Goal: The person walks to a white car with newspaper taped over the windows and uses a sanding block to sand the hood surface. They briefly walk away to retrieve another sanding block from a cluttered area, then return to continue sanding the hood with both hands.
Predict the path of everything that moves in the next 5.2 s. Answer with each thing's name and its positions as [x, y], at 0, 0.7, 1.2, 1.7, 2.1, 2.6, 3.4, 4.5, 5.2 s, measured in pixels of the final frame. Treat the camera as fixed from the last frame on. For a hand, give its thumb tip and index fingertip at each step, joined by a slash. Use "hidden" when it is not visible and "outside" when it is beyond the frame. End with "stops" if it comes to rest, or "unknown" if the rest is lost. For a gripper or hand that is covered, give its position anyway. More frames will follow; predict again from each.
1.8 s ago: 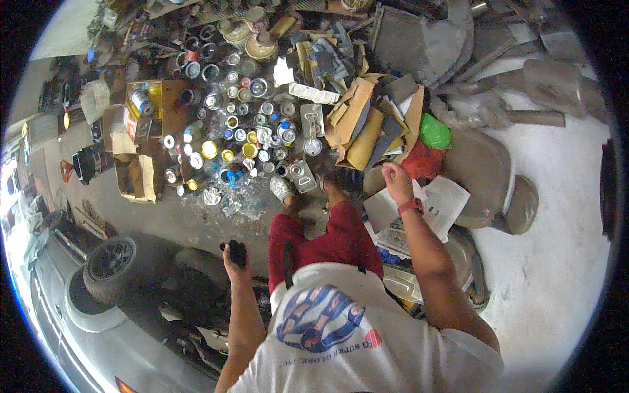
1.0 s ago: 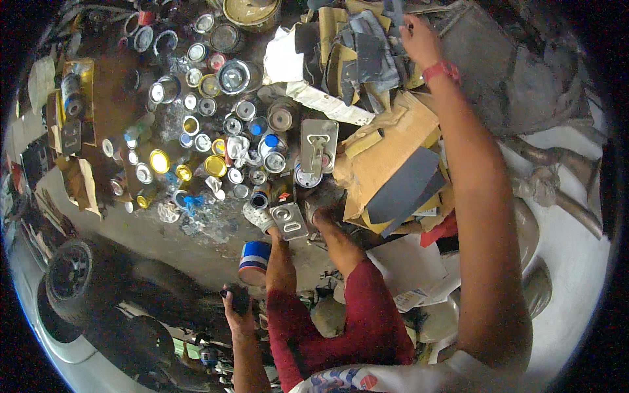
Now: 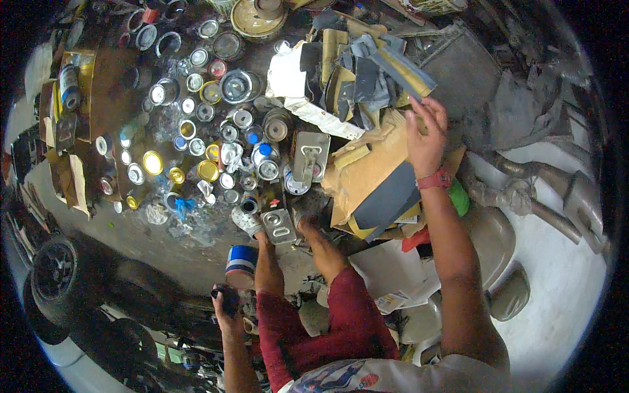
dark blue rag: [229, 299] [229, 305] [235, 311] [238, 310] [239, 310] [243, 313] [223, 329] [214, 327] [222, 327]
long curled gray and yellow sandpaper: [398, 67] [360, 148] [414, 88] [404, 94] [410, 93] [410, 93] hidden hidden hidden
flat gray sandpaper piece: hidden hidden hidden [366, 76] [366, 76] [365, 78] [367, 91] [371, 73] hidden
left hand: [217, 294]/[218, 284] [218, 299]/[219, 291] [224, 306]/[222, 296] [229, 307]/[225, 295] [231, 305]/[226, 295] [235, 307]/[230, 297] [215, 322]/[210, 319] [221, 327]/[206, 321] [229, 328]/[215, 322]
right hand: [407, 114]/[411, 98] [370, 176]/[371, 159] [412, 98]/[415, 91] [392, 110]/[400, 105] [375, 101]/[391, 94] [325, 79]/[342, 66] [389, 102]/[398, 90] [380, 63]/[391, 58] [385, 57]/[392, 52]

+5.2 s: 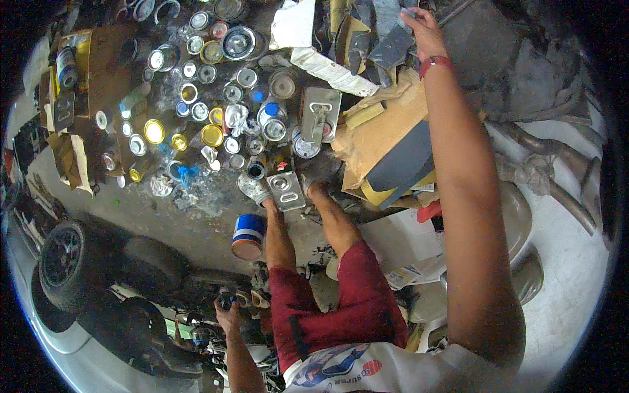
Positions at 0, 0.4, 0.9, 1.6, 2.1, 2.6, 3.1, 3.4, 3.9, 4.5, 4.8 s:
dark blue rag: [227, 300] [224, 298] [224, 296] [225, 297] [226, 297] [227, 297] [228, 308] [213, 308] [134, 325] [104, 348] [89, 329]
light blue-gray sandpaper sheet: [407, 18] [426, 33] [432, 32] [396, 67] [402, 70] [401, 73] [310, 189] [225, 307] [120, 351] [85, 346] [76, 322]
left hand: [234, 301]/[219, 295] [233, 299]/[218, 292] [232, 298]/[217, 291] [232, 298]/[220, 292] [235, 298]/[222, 291] [236, 298]/[222, 292] [234, 305]/[221, 299] [207, 309]/[198, 299] [126, 325]/[117, 313] [93, 351]/[88, 336] [79, 330]/[75, 314]
right hand: [400, 13]/[406, 10] [429, 28]/[430, 21] [439, 31]/[451, 29] [395, 104]/[387, 98] [392, 109]/[389, 101] [390, 112]/[381, 101] [347, 166]/[340, 133] [223, 326]/[191, 260] [112, 357]/[95, 337] [81, 351]/[71, 339] [70, 323]/[64, 313]

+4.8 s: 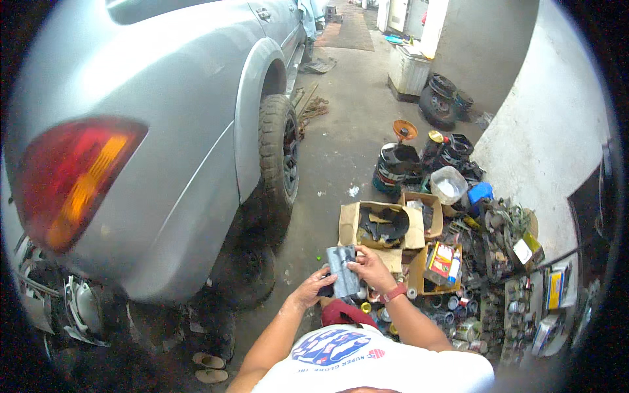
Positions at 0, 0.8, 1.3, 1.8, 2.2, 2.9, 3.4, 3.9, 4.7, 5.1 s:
dark blue rag: [326, 287] [327, 114] [346, 84] [357, 58] [368, 42] [364, 27] [357, 22] [357, 17] [353, 9] [354, 8]
light blue-gray sandpaper sheet: [343, 270] [334, 100] [353, 79] [362, 54] [374, 42] [367, 26] [360, 21] [361, 17] [357, 8] [358, 8]
left hand: [337, 274]/[343, 268] [325, 98]/[330, 104] [348, 76]/[350, 81] [359, 53]/[360, 57] [370, 40]/[371, 42] [364, 24]/[366, 27] [358, 20]/[359, 23] [358, 17]/[358, 17] [354, 8]/[353, 10] [355, 7]/[355, 9]
right hand: [351, 265]/[352, 249] [335, 96]/[335, 93] [355, 74]/[354, 73] [365, 51]/[364, 49] [376, 42]/[378, 41] [369, 25]/[369, 25] [361, 21]/[361, 20] [363, 17]/[363, 16] [358, 7]/[358, 7] [359, 7]/[360, 7]

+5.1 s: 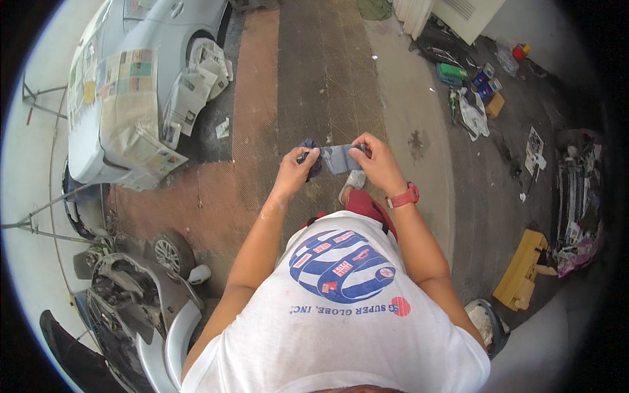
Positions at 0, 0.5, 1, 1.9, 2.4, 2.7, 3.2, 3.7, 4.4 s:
dark blue rag: [312, 160] [322, 52] outside outside outside outside outside outside outside
light blue-gray sandpaper sheet: [341, 158] [332, 36] outside outside outside outside outside outside outside
left hand: [315, 149]/[316, 160] [323, 33]/[330, 43] outside outside outside outside outside outside outside
right hand: [351, 153]/[354, 149] [338, 25]/[338, 26] outside outside outside outside outside outside outside

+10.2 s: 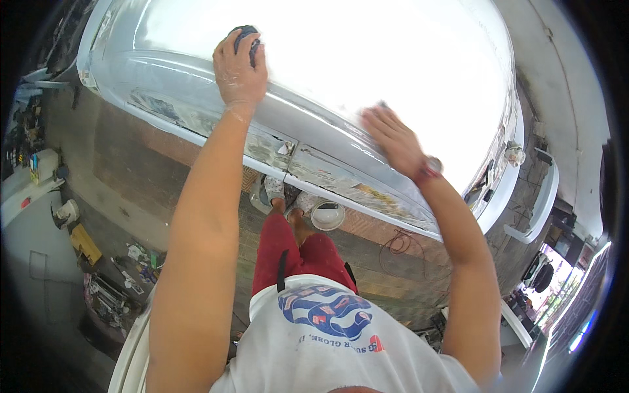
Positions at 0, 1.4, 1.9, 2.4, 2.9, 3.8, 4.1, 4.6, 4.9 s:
dark blue rag: [247, 43] [245, 46] [236, 52] [394, 113] [375, 109] [351, 98] [352, 104] [343, 103] [346, 104]
light blue-gray sandpaper sheet: [379, 116] [436, 148] [440, 137] [444, 164] [440, 181] [395, 34] [485, 125] [428, 11] [486, 110]
left hand: [256, 50]/[252, 38] [257, 50]/[252, 39] [253, 50]/[237, 37] [397, 117]/[394, 108] [375, 120]/[386, 108] [349, 115]/[366, 100] [351, 122]/[368, 106] [346, 125]/[362, 108] [346, 125]/[367, 107]
right hand: [371, 133]/[351, 114] [420, 144]/[440, 133] [420, 131]/[441, 124] [425, 145]/[446, 150] [438, 172]/[450, 181] [382, 36]/[402, 25] [478, 107]/[486, 111] [420, 11]/[431, 6] [480, 97]/[489, 102]

